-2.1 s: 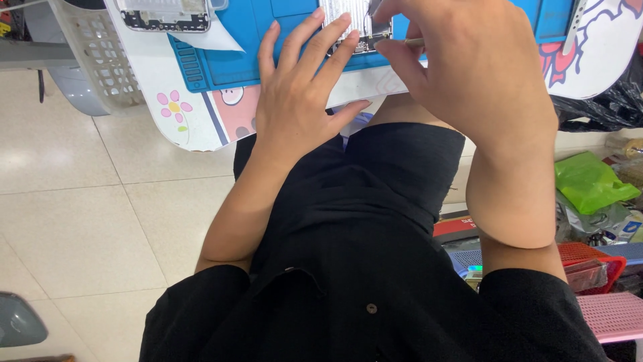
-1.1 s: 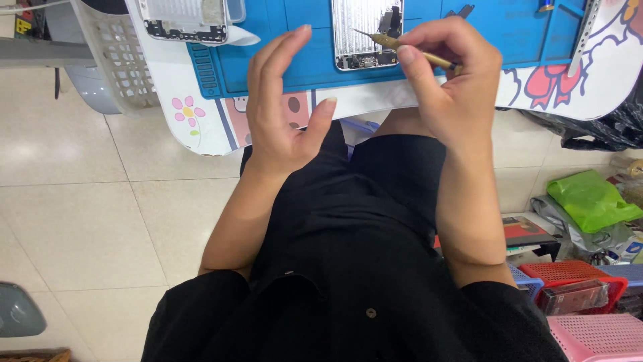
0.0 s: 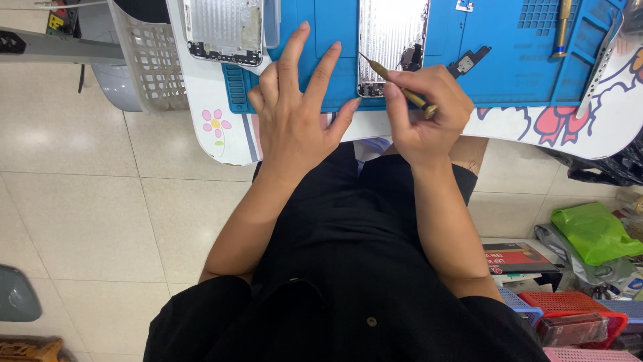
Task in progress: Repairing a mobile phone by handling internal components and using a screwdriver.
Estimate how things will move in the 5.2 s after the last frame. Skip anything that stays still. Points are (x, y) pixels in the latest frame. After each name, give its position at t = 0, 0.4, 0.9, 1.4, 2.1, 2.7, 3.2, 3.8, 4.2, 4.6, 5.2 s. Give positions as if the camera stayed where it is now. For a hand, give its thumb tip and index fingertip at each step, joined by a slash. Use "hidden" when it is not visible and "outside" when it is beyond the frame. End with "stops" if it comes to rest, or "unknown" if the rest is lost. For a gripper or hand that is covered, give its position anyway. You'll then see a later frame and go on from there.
gold precision screwdriver: (400, 85) (436, 91) (434, 99) (433, 99) (430, 100) (420, 104) (403, 103) (395, 104) (398, 103) (408, 99) (409, 104)
left hand: (356, 103)/(336, 48) (359, 106)/(328, 48) (374, 141)/(376, 83) (375, 145)/(380, 87) (374, 147)/(379, 88) (374, 147)/(379, 90) stops
right hand: (391, 81)/(395, 77) (434, 88)/(435, 83) (436, 101)/(422, 93) (427, 100)/(419, 92) (427, 99)/(419, 92) (390, 100)/(406, 101) (385, 101)/(407, 99) (385, 112)/(385, 67) (381, 110)/(391, 69) (384, 106)/(402, 69) (390, 106)/(399, 74)

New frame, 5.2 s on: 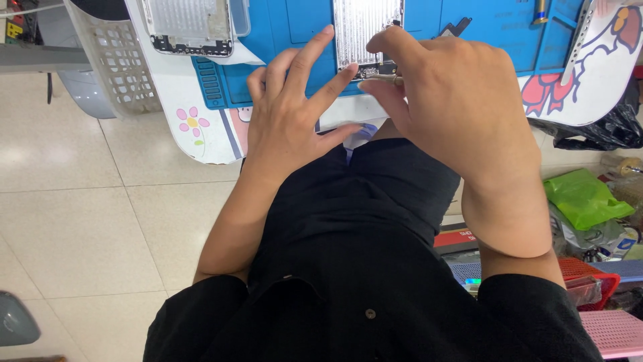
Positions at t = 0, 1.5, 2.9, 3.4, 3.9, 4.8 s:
gold precision screwdriver: (394, 79) (402, 71) (398, 49) (413, 52) (424, 50) (406, 60)
left hand: (359, 131)/(358, 70) (353, 110)/(317, 40) (343, 91)/(312, 28) (345, 90)/(306, 30) (361, 130)/(350, 59) (360, 126)/(354, 61)
right hand: (374, 83)/(381, 47) (394, 70)/(400, 59) (388, 48)/(394, 43) (407, 49)/(418, 43) (421, 47)/(411, 48) (397, 57)/(394, 58)

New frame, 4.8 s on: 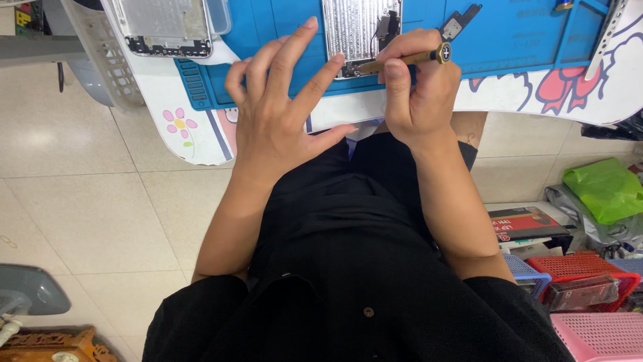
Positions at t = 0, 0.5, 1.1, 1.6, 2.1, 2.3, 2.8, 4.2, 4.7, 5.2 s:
gold precision screwdriver: (400, 61) (376, 83) (367, 81) (361, 81) (354, 81) (354, 83) (353, 86) (363, 52) (356, 50) (369, 53)
left hand: (354, 129)/(343, 62) (355, 132)/(344, 65) (353, 135)/(341, 65) (352, 139)/(342, 70) (353, 141)/(341, 74) (353, 141)/(342, 73) (355, 141)/(344, 70) (324, 88)/(285, 27) (334, 91)/(299, 25) (331, 90)/(300, 26)
right hand: (389, 58)/(388, 58) (348, 82)/(361, 79) (355, 79)/(371, 80) (344, 80)/(338, 45) (339, 84)/(347, 42) (345, 87)/(347, 53) (338, 97)/(338, 54) (352, 47)/(356, 42) (344, 45)/(350, 41) (359, 45)/(362, 40)

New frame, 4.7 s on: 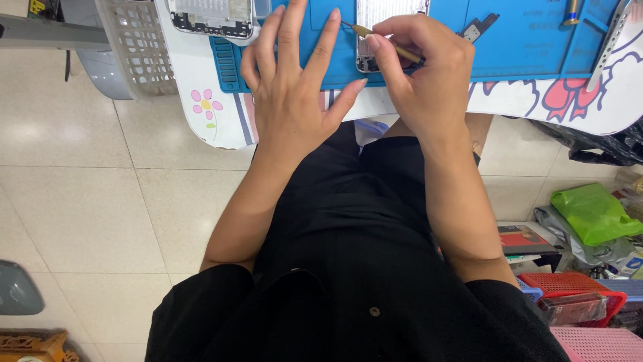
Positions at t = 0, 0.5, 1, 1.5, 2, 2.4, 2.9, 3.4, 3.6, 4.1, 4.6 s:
gold precision screwdriver: (388, 43) (400, 46) (399, 45) (395, 45) (393, 44) (391, 46) (401, 53) (417, 56) (419, 58) (421, 62) (419, 63)
left hand: (359, 84)/(335, 17) (357, 83)/(336, 18) (359, 84)/(335, 19) (359, 83)/(327, 21) (351, 80)/(334, 29) (350, 78)/(341, 23) (349, 78)/(336, 23) (354, 80)/(329, 19) (350, 80)/(324, 20) (346, 73)/(333, 32) (345, 74)/(341, 32)
right hand: (376, 38)/(383, 35) (392, 38)/(395, 33) (387, 44)/(394, 35) (381, 44)/(387, 37) (380, 45)/(387, 41) (378, 46)/(385, 41) (389, 51)/(394, 46) (410, 54)/(415, 50) (411, 57)/(417, 53) (411, 61)/(419, 57) (409, 62)/(416, 58)

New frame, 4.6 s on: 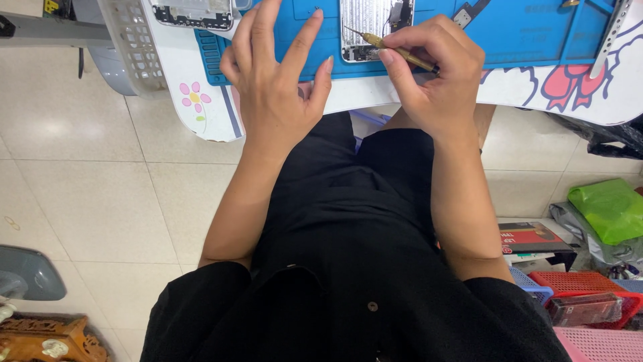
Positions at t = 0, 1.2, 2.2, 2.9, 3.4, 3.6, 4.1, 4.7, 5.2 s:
gold precision screwdriver: (397, 51) (407, 45) (366, 55) (364, 55) (359, 53) (358, 55) (448, 24) (467, 30) (442, 45)
left hand: (325, 65)/(316, 21) (321, 65)/(304, 14) (322, 69)/(300, 18) (321, 68)/(299, 17) (326, 67)/(300, 18) (326, 66)/(299, 17) (342, 91)/(338, 47) (356, 105)/(358, 62) (355, 105)/(358, 67)
right hand: (387, 50)/(394, 46) (406, 43)/(403, 28) (373, 58)/(378, 51) (370, 58)/(378, 49) (369, 60)/(381, 47) (361, 62)/(376, 45) (436, 22)/(445, 23) (454, 29)/(461, 25) (429, 44)/(442, 43)

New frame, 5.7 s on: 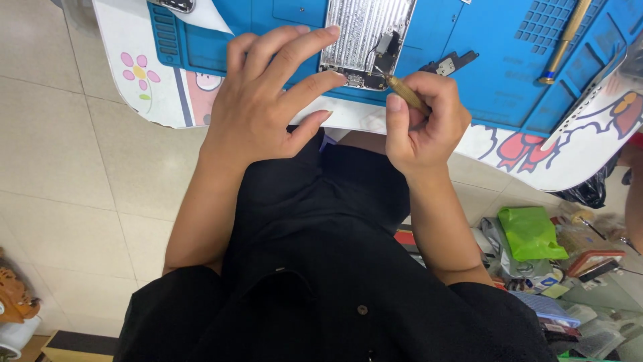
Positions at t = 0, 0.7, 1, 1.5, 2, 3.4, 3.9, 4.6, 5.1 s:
gold precision screwdriver: (407, 95) (393, 91) (391, 93) (394, 92) (397, 89) (408, 70) (411, 70) (415, 68) (436, 99)
left hand: (324, 116)/(331, 86) (330, 101)/(326, 85) (330, 100)/(332, 85) (332, 97)/(336, 83) (326, 97)/(329, 89) (292, 54)/(277, 51) (311, 5)/(296, 7) (306, 79)/(311, 58) (328, 138)/(329, 112)
right hand: (396, 88)/(410, 86) (389, 100)/(417, 94) (388, 101)/(415, 95) (391, 101)/(419, 94) (394, 93)/(416, 91) (403, 76)/(416, 81) (408, 76)/(421, 80) (409, 72)/(422, 77) (449, 109)/(435, 90)

